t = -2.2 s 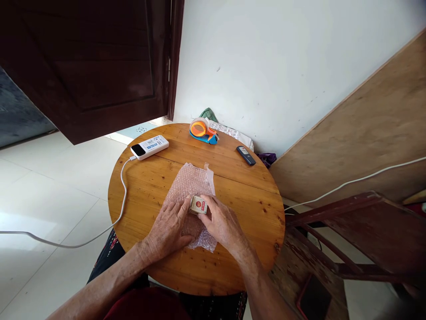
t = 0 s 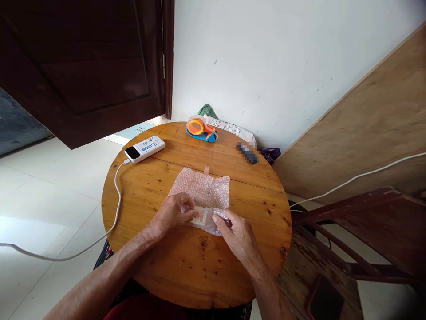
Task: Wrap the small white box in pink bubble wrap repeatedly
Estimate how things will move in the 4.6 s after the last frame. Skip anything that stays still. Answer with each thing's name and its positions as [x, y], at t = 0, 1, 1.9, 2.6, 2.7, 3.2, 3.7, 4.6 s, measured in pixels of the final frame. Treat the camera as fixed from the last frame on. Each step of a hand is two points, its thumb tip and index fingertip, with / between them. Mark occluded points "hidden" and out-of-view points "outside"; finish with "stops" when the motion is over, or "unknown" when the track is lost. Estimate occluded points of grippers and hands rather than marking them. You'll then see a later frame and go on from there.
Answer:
small white box with red logo: [199, 216] hidden [203, 218] [207, 220] [207, 221] hidden hidden hidden
pink bubble wrap sheet: [200, 199] [190, 196] [206, 207] [208, 208] [208, 208] [204, 202] stops
left hand: [194, 211]/[193, 212] [169, 209]/[166, 201] [192, 217]/[195, 225] [194, 217]/[201, 215] [195, 218]/[201, 216] [197, 219]/[204, 218] [198, 218]/[203, 215] [194, 220]/[203, 206]
right hand: [217, 215]/[222, 225] [189, 219]/[191, 216] [227, 225]/[228, 211] [218, 221]/[221, 230] [218, 221]/[220, 232] [210, 214]/[212, 199] [205, 212]/[206, 200] [215, 201]/[218, 193]

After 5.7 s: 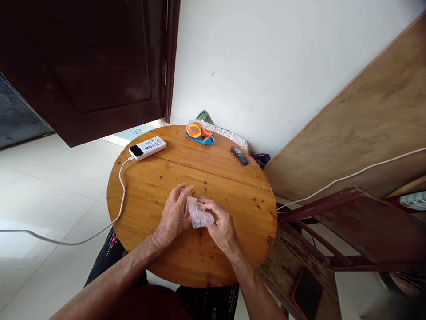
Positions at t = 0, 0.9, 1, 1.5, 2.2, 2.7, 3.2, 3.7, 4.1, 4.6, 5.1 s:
small white box with red logo: [198, 213] [199, 209] [199, 208] [199, 206] [198, 205] [196, 203] stops
pink bubble wrap sheet: [199, 212] [201, 204] [200, 202] [198, 201] [198, 201] [196, 200] [195, 200] [196, 195] [197, 196] [197, 196] [195, 200]
left hand: [192, 210]/[193, 192] [199, 204]/[198, 197] [200, 208]/[199, 190] [198, 204]/[193, 179] [199, 203]/[194, 178] [195, 198]/[192, 176] [192, 193]/[193, 180] [191, 198]/[194, 198] [193, 198]/[193, 199] [193, 199]/[193, 198] [188, 194]/[190, 193]
right hand: [204, 212]/[199, 210] [202, 196]/[200, 205] [202, 193]/[198, 200] [203, 190]/[200, 198] [201, 185]/[200, 191] [205, 189]/[200, 192] [201, 198]/[192, 193] [197, 203]/[192, 201] [197, 205]/[193, 206] [201, 201]/[195, 205] [206, 197]/[201, 195]

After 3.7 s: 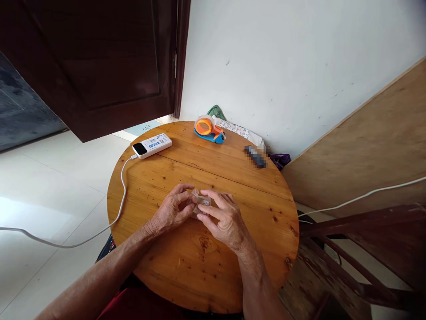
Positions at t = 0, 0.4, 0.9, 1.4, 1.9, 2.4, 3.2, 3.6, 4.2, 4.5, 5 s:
left hand: [194, 204]/[198, 204] [197, 204]/[197, 206] [197, 205]/[197, 204] [191, 200]/[193, 198] [192, 203]/[194, 200] [196, 214]/[200, 206] [197, 213]/[201, 205] [199, 215]/[200, 206] [188, 208]/[194, 199] [185, 203]/[188, 199] [197, 211]/[196, 195]
right hand: [201, 211]/[195, 208] [201, 213]/[196, 214] [206, 209]/[199, 213] [212, 205]/[206, 202] [218, 198]/[217, 190] [207, 185]/[208, 180] [204, 204]/[195, 203] [206, 224]/[194, 209] [218, 219]/[208, 210] [209, 213]/[203, 205] [207, 190]/[209, 195]

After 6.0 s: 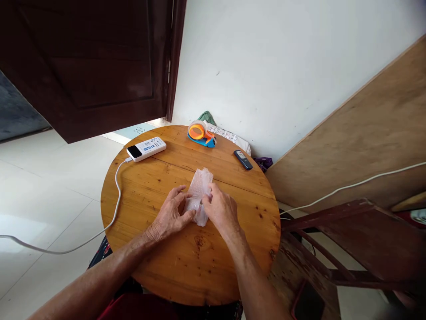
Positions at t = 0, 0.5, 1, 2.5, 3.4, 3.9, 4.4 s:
small white box with red logo: [196, 213] [196, 212] [196, 212] [196, 210] [252, 214] stops
pink bubble wrap sheet: [200, 196] [201, 203] [200, 202] [191, 210] [187, 207] [195, 212] [195, 211]
left hand: [193, 209]/[193, 198] [178, 197]/[179, 191] [183, 182]/[183, 186] [185, 240]/[194, 201] [203, 258]/[208, 221] [187, 226]/[188, 212] [210, 250]/[213, 221]
right hand: [208, 196]/[208, 189] [222, 206]/[218, 199] [220, 189]/[218, 197] [200, 221]/[203, 200] [218, 222]/[210, 209] [213, 215]/[211, 201] [221, 215]/[217, 202]

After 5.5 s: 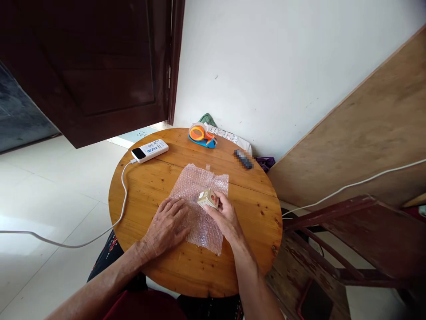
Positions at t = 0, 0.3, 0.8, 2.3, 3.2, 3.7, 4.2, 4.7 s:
small white box with red logo: [208, 199] [201, 205] [200, 203] [202, 210] [197, 207] [196, 206] hidden hidden
pink bubble wrap sheet: [199, 207] [199, 207] [199, 207] [203, 197] [202, 195] [202, 195] [211, 194] [212, 202]
left hand: [185, 226]/[188, 211] [186, 227]/[189, 207] [185, 232]/[189, 212] [196, 205]/[195, 209] [184, 195]/[184, 192] [177, 202]/[172, 194] [198, 206]/[197, 207] [193, 213]/[199, 218]
right hand: [204, 205]/[207, 194] [202, 213]/[200, 194] [202, 212]/[204, 193] [209, 206]/[208, 212] [201, 215]/[196, 207] [200, 212]/[195, 207] [200, 212]/[197, 197] [227, 218]/[232, 206]

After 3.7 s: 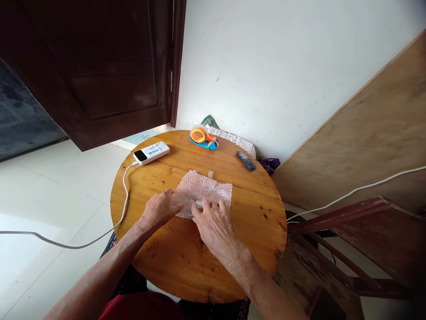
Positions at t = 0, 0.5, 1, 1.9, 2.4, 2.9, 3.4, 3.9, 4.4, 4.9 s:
pink bubble wrap sheet: [202, 196] [212, 195] [212, 204] [206, 203] [202, 201] [200, 198] [204, 204] stops
left hand: [178, 203]/[173, 196] [198, 208]/[198, 209] [193, 215]/[200, 220] [201, 220]/[202, 218] [202, 220]/[206, 218] [201, 215]/[200, 209] [196, 218]/[203, 208] [197, 220]/[208, 213] [199, 218]/[211, 191] [199, 220]/[215, 210]
right hand: [200, 214]/[196, 208] [200, 214]/[197, 199] [228, 221]/[233, 209] [216, 211]/[217, 198] [210, 208]/[207, 199] [207, 225]/[200, 201] [220, 214]/[218, 198] [221, 202]/[222, 194] [215, 194]/[211, 192] [208, 195]/[210, 194]

